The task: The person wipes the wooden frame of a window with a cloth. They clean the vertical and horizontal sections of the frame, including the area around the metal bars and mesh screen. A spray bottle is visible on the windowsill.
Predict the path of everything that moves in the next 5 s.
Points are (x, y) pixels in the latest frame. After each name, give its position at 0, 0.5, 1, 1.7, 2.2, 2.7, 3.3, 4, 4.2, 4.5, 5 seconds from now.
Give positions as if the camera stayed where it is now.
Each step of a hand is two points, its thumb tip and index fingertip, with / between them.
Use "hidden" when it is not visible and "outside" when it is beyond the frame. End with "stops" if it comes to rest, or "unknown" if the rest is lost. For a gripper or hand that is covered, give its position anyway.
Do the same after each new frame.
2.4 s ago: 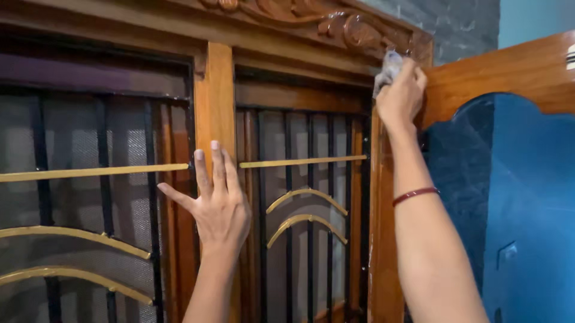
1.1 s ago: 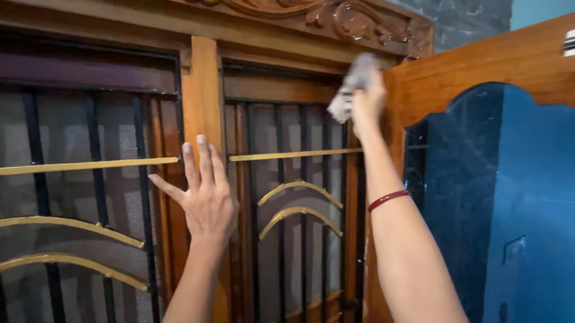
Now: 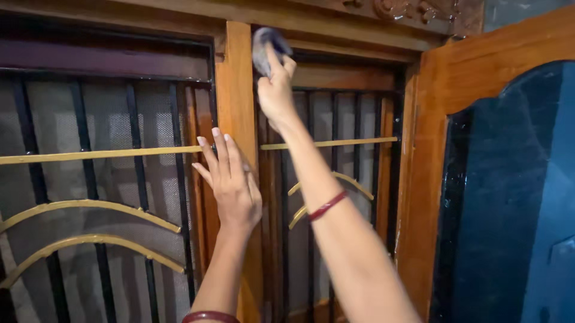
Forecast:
grey cloth with blue patch: (269, 50) (268, 159) (270, 84) (268, 162) (348, 80) (311, 78) (393, 83) (415, 84) (421, 91) (425, 88) (417, 128)
left hand: (243, 167)/(228, 134) (237, 168)/(216, 139) (237, 169)/(220, 140) (236, 169)/(219, 142) (281, 187)/(255, 160) stops
right hand: (263, 81)/(265, 39) (286, 176)/(264, 169) (278, 111)/(275, 60) (276, 189)/(263, 159) (339, 100)/(365, 64) (288, 103)/(288, 74) (362, 92)/(375, 77) (400, 89)/(404, 72) (401, 107)/(405, 82) (406, 112)/(409, 85) (400, 139)/(403, 120)

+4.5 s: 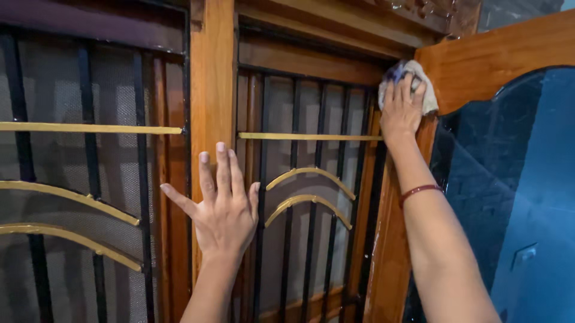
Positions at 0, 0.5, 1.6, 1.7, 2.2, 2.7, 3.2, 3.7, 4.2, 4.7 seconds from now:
grey cloth with blue patch: (408, 85) (398, 126) (362, 115) (360, 120) (347, 106) (338, 112) (337, 113) (313, 100) (316, 135) (295, 99)
left hand: (255, 183)/(229, 152) (253, 184)/(228, 154) (253, 181)/(227, 152) (253, 181)/(228, 151) (254, 182)/(228, 153) (253, 183)/(227, 153) (249, 183)/(224, 154) (251, 184)/(224, 155) (255, 193)/(225, 160) (259, 204)/(225, 171)
right hand: (388, 109)/(392, 81) (380, 136)/(385, 117) (371, 133)/(355, 120) (371, 135)/(357, 125) (342, 103)/(351, 95) (345, 134)/(329, 117) (343, 100)/(340, 80) (320, 133)/(306, 106) (330, 131)/(316, 129) (288, 126)/(281, 105)

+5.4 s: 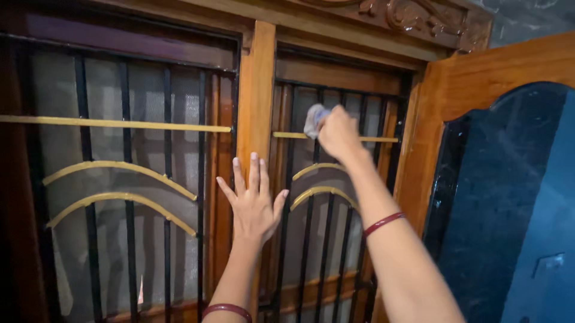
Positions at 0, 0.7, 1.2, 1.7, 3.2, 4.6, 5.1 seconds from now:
grey cloth with blue patch: (317, 121) (300, 102) (297, 126) (288, 85) (292, 152) (322, 150) (338, 197)
left hand: (284, 188)/(259, 160) (279, 185)/(258, 160) (273, 189)/(258, 164) (270, 190)/(245, 169) (270, 188)/(247, 165) stops
right hand: (327, 126)/(320, 129) (295, 121)/(290, 109) (313, 135)/(303, 135) (289, 94)/(296, 72) (290, 164)/(282, 144) (317, 155)/(310, 139) (342, 195)/(332, 188)

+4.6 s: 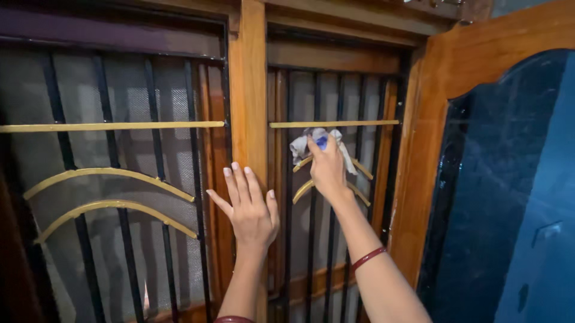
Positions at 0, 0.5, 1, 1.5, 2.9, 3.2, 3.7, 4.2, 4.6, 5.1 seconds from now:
grey cloth with blue patch: (321, 147) (339, 196) (342, 154) (348, 185) (395, 135) (383, 136) (378, 176) (395, 124) (404, 133) (398, 165)
right hand: (316, 152)/(308, 136) (344, 193)/(333, 186) (330, 144)/(337, 130) (349, 175)/(341, 170) (394, 139)/(410, 116) (383, 153)/(381, 134) (380, 183)/(371, 167) (394, 140)/(390, 116) (405, 152)/(396, 133) (398, 177)/(398, 160)

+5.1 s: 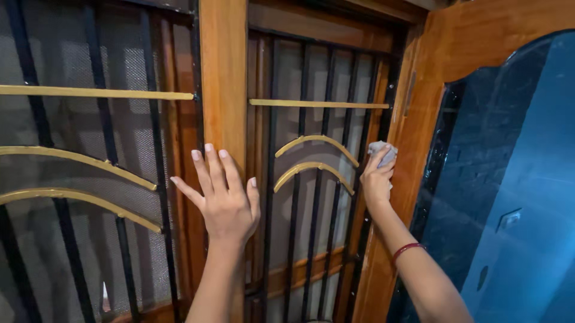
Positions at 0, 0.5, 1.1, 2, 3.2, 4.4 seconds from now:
grey cloth with blue patch: (383, 154) (378, 176) (372, 206) (363, 257) (237, 208) (255, 188)
left hand: (251, 178)/(222, 152) (247, 177)/(219, 151) (245, 178)/(216, 152) (243, 184)/(214, 155) (214, 253)/(182, 232) (211, 255)/(174, 238)
right hand: (383, 167)/(383, 149) (381, 188)/(381, 172) (376, 221)/(374, 203) (352, 267)/(361, 254) (235, 226)/(230, 210) (251, 213)/(237, 188)

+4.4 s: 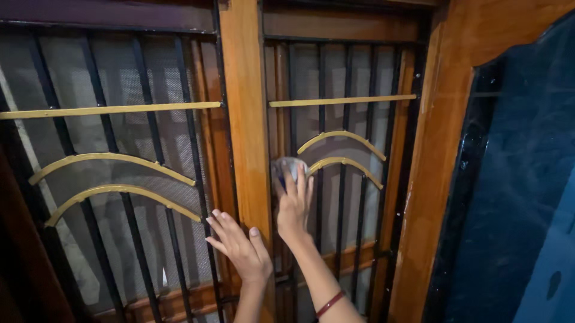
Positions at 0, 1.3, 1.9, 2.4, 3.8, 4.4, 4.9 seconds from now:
grey cloth with blue patch: (289, 173) (308, 211) (292, 243) (329, 222) (352, 171) (342, 222) (354, 220)
left hand: (252, 229)/(222, 213) (254, 246)/(223, 237) (254, 258)/(226, 249) (256, 259)/(229, 248) (257, 261)/(231, 250) (257, 259)/(233, 248) (261, 262)/(236, 250)
right hand: (286, 195)/(274, 173) (310, 221)/(306, 206) (292, 249)/(291, 242) (325, 220)/(326, 214) (346, 182)/(352, 165) (338, 231)/(335, 218) (352, 220)/(367, 207)

